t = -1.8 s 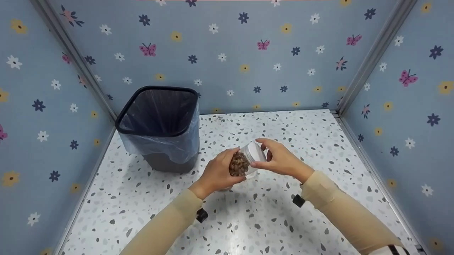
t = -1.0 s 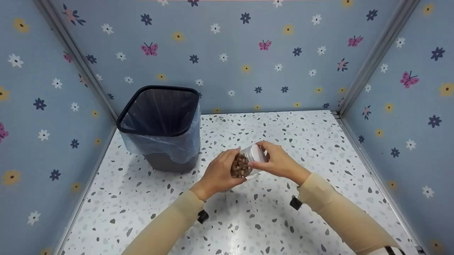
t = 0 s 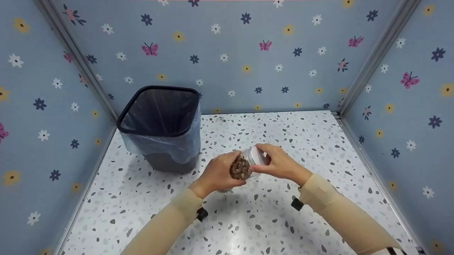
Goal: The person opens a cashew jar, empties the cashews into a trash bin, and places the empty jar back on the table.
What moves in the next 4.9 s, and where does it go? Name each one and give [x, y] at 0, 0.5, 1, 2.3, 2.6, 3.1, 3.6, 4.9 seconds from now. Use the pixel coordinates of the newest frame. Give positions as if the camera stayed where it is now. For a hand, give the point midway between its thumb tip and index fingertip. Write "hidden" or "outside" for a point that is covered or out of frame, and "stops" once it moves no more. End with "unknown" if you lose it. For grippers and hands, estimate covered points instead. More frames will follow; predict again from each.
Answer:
round white screw lid: [258, 158] [258, 159] [259, 160] [257, 162] [257, 161] [256, 165] stops
right hand: [246, 155] [247, 155] [248, 157] [248, 153] [248, 155] [246, 162] stops

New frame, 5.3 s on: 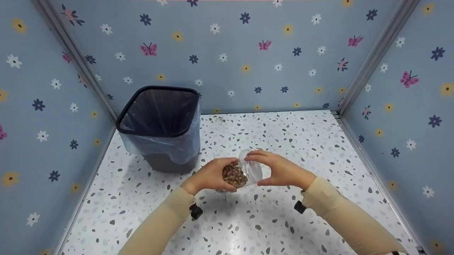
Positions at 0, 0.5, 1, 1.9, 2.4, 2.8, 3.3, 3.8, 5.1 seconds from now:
round white screw lid: [254, 170] [255, 167] [256, 164] [254, 166] [255, 163] [254, 161] [254, 166] [254, 165] [263, 161]
right hand: [247, 168] [246, 157] [248, 157] [246, 164] [246, 156] [247, 156] [246, 163] [246, 163] [252, 158]

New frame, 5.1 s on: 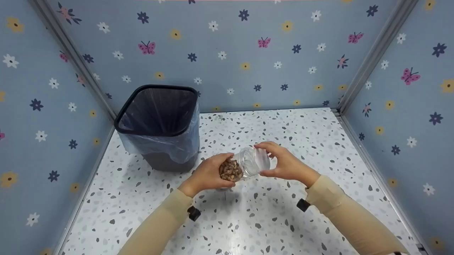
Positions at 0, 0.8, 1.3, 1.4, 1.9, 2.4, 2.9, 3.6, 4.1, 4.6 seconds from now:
round white screw lid: [262, 159] [267, 157] [272, 157] [272, 156] [275, 156] [277, 157] [279, 159] [282, 162] [282, 165] [282, 168]
right hand: [252, 156] [256, 154] [261, 153] [262, 153] [264, 152] [267, 153] [269, 154] [272, 158] [273, 160] [272, 164]

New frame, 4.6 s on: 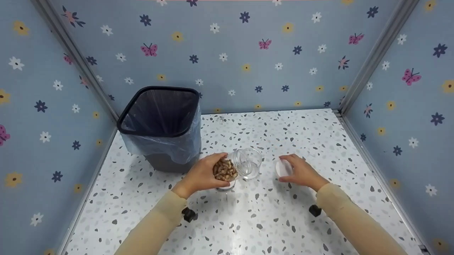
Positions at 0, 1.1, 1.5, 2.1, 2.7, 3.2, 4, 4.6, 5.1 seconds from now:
clear plastic jar of cashews: [231, 167] [229, 167] [228, 166] [227, 166] [225, 165] [224, 165] [220, 164] [216, 163] [213, 165]
round white screw lid: [284, 169] [283, 176] stops
left hand: [224, 165] [222, 165] [220, 164] [219, 165] [217, 164] [217, 164] [213, 163] [209, 163] [205, 165]
right hand: [274, 164] [275, 172] [276, 173] [276, 175] [276, 175] [276, 175] [276, 175] [275, 172] [276, 163]

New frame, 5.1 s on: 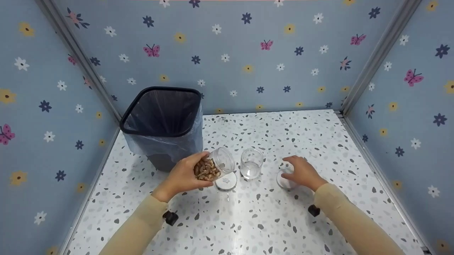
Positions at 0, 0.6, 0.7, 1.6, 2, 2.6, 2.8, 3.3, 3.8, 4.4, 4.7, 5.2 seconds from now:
clear plastic jar of cashews: [214, 165] [209, 167] [208, 167] [198, 167] [194, 166] [187, 159] [184, 157] [176, 151] [166, 143] [152, 134] [147, 131] [142, 124]
left hand: [206, 165] [202, 166] [202, 166] [192, 167] [187, 165] [181, 160] [178, 158] [172, 153] [162, 144] [147, 135] [143, 132] [137, 127]
right hand: [277, 164] [275, 153] [275, 152] [263, 142] [255, 140] [245, 139] [242, 138] [234, 137] [224, 134] [210, 132] [203, 131] [191, 129]

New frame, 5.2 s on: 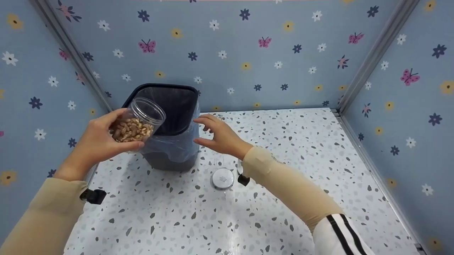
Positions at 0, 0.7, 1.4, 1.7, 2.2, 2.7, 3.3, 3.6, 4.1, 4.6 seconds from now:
clear plastic jar of cashews: [138, 123] [134, 116] [134, 112] [132, 109] stops
left hand: [133, 125] [128, 119] [130, 113] [128, 111] [125, 107] stops
right hand: [188, 128] [172, 128] [171, 131] stops

